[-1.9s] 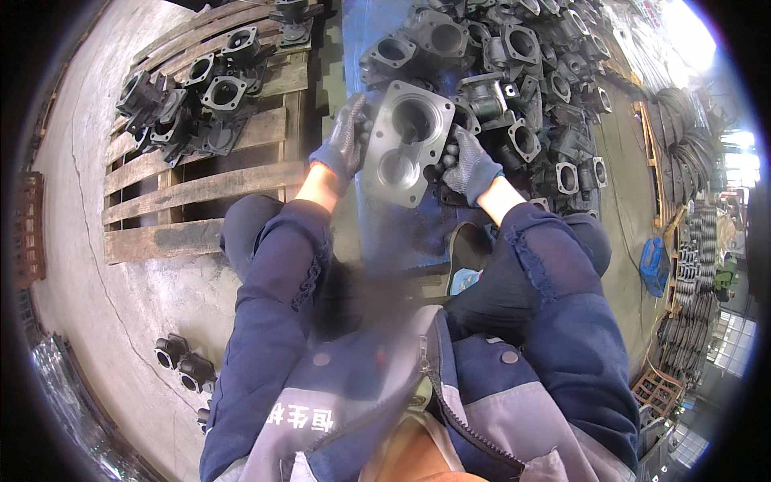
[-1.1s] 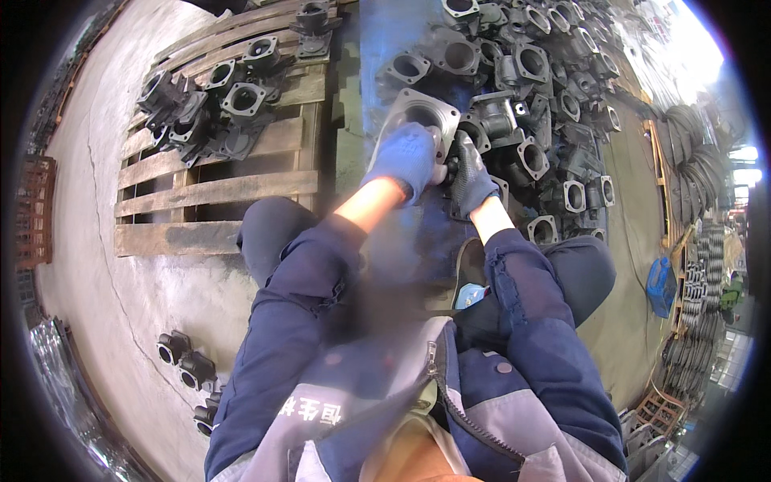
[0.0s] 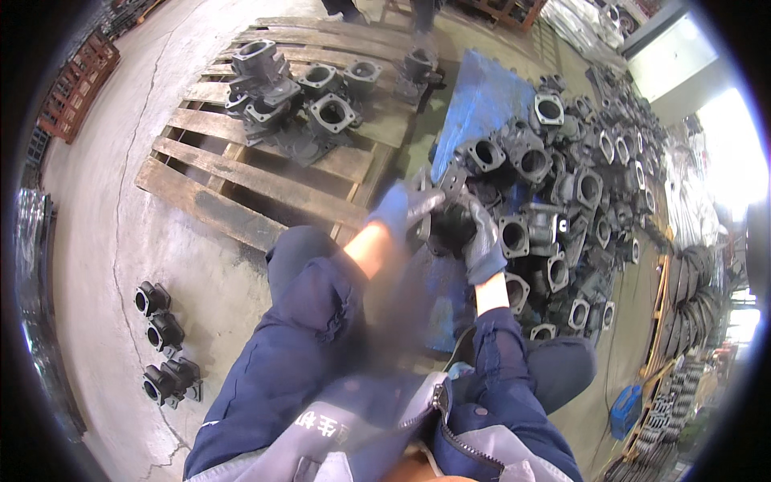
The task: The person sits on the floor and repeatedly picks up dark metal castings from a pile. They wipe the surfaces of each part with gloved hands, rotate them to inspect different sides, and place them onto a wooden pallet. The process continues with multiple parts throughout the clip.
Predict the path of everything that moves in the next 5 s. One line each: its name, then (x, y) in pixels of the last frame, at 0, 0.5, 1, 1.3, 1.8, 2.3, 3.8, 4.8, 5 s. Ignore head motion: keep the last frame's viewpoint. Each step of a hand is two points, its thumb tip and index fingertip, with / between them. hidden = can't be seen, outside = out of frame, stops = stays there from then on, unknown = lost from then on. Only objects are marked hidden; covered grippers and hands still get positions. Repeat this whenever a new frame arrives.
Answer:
dark metal flanged casting: (443, 214) (409, 181) (373, 116) (378, 135) stops
dark metal flanged casting: hidden hidden (454, 225) (454, 225) (454, 225) (444, 236) (429, 252) (428, 264) (428, 264)
left hand: (443, 209)/(435, 195) (362, 119)/(335, 112) (322, 115)/(292, 108) (319, 114)/(296, 108) (410, 148)/(399, 139) (424, 241)/(421, 243) (412, 223)/(413, 219) (254, 161)/(250, 139) (253, 145)/(248, 117)
right hand: (480, 206)/(462, 195) (429, 166)/(425, 168) (377, 130)/(374, 113) (367, 179)/(363, 172) (452, 256)/(442, 260) (469, 266)/(461, 271) (459, 260)/(454, 268) (428, 234)/(424, 232) (347, 247)/(346, 233)

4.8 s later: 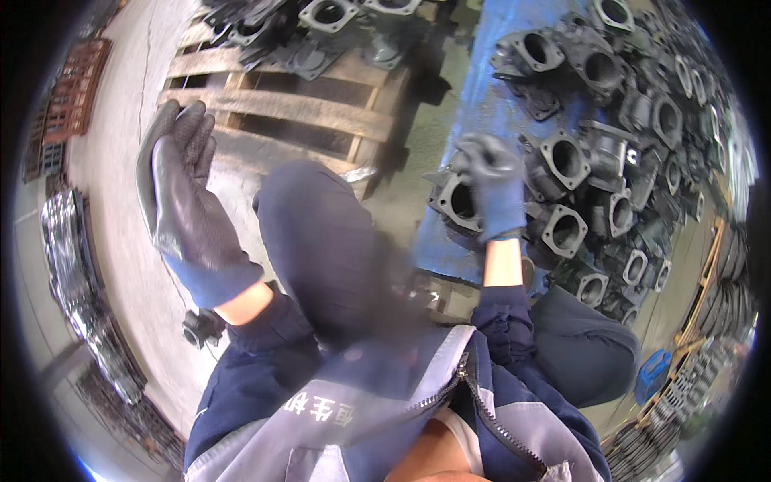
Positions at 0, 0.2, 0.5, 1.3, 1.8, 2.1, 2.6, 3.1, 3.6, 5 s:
dark metal flanged casting: (455, 199) (455, 199) (455, 199) (455, 199) (455, 199) (455, 199) (455, 199) (467, 186) (443, 189) (447, 188)
small metal scraper blade: (358, 175) (358, 175) (346, 176) (362, 204) (358, 198) (358, 203) (357, 160) (513, 170) (491, 182) (478, 173)
left hand: (160, 123)/(172, 90) (136, 115)/(151, 72) (217, 62)/(224, 40) (234, 67)/(235, 47) (235, 65)/(236, 47) (235, 62)/(236, 45) (282, 70)/(273, 57) (446, 221)/(446, 209) (415, 211)/(412, 202) (420, 202)/(421, 213)
right hand: (463, 148)/(459, 146) (369, 164)/(368, 147) (365, 178)/(362, 169) (380, 209)/(374, 201) (377, 214)/(373, 208) (374, 212)/(371, 207) (363, 177)/(360, 180) (509, 179)/(514, 162) (483, 191)/(481, 168) (479, 191)/(480, 175)

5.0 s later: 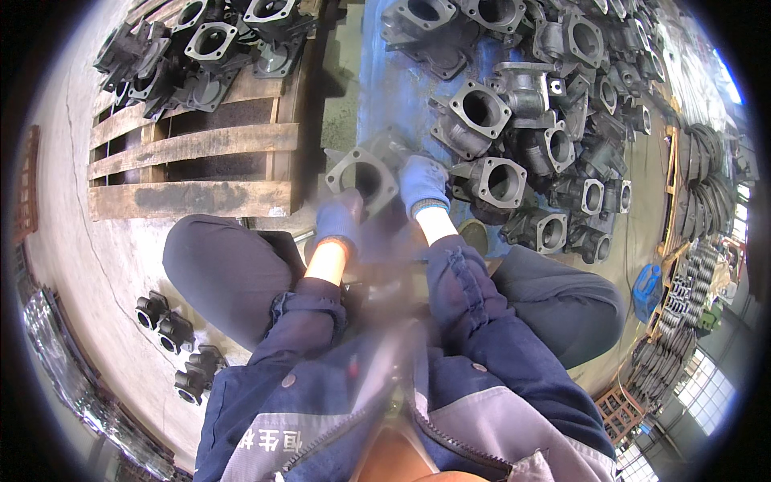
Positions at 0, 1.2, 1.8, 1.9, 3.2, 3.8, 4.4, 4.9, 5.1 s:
small metal scraper blade: (399, 151) (406, 156) (401, 150) (402, 151) (403, 154) (406, 158) (408, 162) (415, 161) (308, 107)
left hand: (347, 198)/(354, 208) (351, 193)/(357, 204) (354, 206)/(355, 200) (354, 203)/(356, 198) (349, 190)/(360, 202) (348, 193)/(355, 202) (344, 184)/(356, 188) (358, 198)/(357, 201) (368, 189)/(352, 177)
right hand: (405, 168)/(403, 152) (412, 171)/(410, 153) (406, 166)/(406, 153) (407, 166)/(405, 153) (402, 162)/(407, 164) (403, 171)/(402, 168) (416, 171)/(413, 173) (424, 164)/(427, 148) (340, 135)/(332, 122)

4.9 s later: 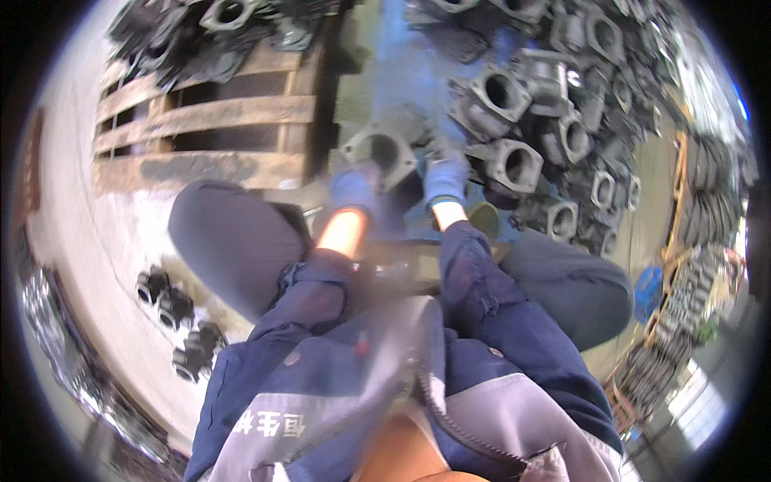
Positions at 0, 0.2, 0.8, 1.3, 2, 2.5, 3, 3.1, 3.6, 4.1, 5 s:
small metal scraper blade: (430, 141) (328, 78) (303, 182) (301, 184) (299, 185) (426, 82) (429, 143) (427, 143) stops
left hand: (371, 174)/(369, 178) (382, 165)/(367, 153) (398, 184)/(386, 171) (400, 186)/(387, 171) (405, 189)/(388, 172) (383, 163)/(357, 151) (369, 163)/(344, 156) (368, 166)/(344, 158) (369, 163)/(343, 159) (368, 163)/(343, 153) (357, 164)/(344, 152)
right hand: (439, 144)/(443, 129) (359, 107)/(351, 94) (321, 176)/(322, 175) (321, 185)/(321, 184) (318, 188)/(317, 186) (421, 113)/(415, 102) (427, 154)/(427, 143) (425, 152)/(426, 140) (420, 160)/(420, 160) (419, 160)/(419, 157) (421, 143)/(426, 149)

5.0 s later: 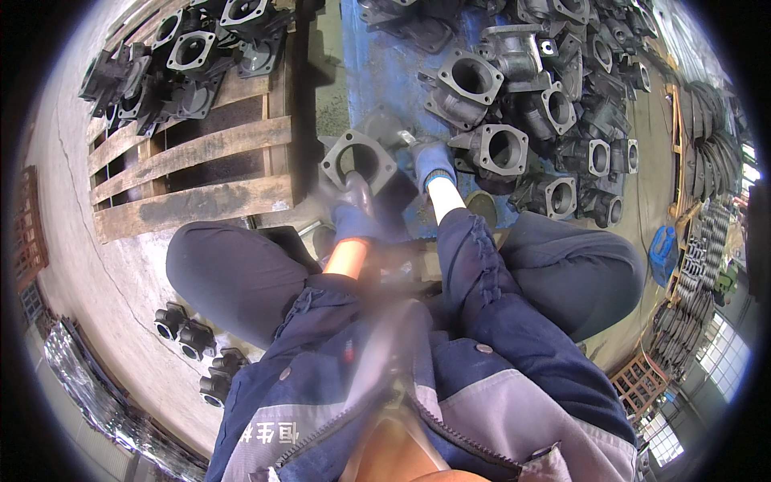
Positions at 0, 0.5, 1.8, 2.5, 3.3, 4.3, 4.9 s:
dark metal flanged casting: (364, 155) (365, 153) (378, 150) (378, 150) (543, 91) (522, 108) (486, 94)
small metal scraper blade: (407, 139) (410, 137) (421, 181) hidden hidden hidden hidden
left hand: (344, 174)/(330, 165) (353, 172)/(329, 167) (337, 144)/(323, 147) (334, 135)/(348, 136) (455, 105)/(464, 81) (419, 129)/(431, 66) (412, 66)/(428, 67)
right hand: (406, 141)/(412, 146) (412, 138)/(414, 136) (422, 194)/(426, 193) (409, 173)/(415, 176) (620, 94)/(596, 83) (592, 105)/(571, 92) (559, 100)/(558, 91)

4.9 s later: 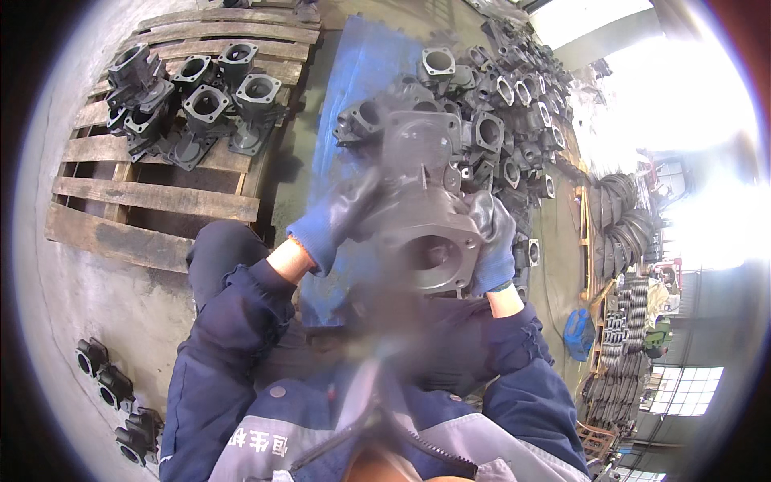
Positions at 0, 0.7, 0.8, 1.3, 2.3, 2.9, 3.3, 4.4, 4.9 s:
dark metal flanged casting: (422, 202) (401, 211) (404, 207) (403, 219) (384, 193) (387, 209) (383, 197) (380, 200) (352, 239)
left hand: (379, 180)/(384, 183) (369, 186)/(376, 192) (371, 186)/(377, 194) (374, 197)/(374, 210) (366, 204)/(373, 170) (360, 214)/(374, 175) (355, 228)/(365, 202) (313, 157)/(341, 192) (316, 192)/(327, 208)
right hand: (466, 208)/(467, 202) (452, 210)/(463, 198) (441, 215)/(454, 199) (426, 207)/(423, 223) (441, 196)/(429, 190) (444, 203)/(421, 198) (440, 198)/(430, 187) (436, 205)/(428, 195) (401, 218)/(400, 228)

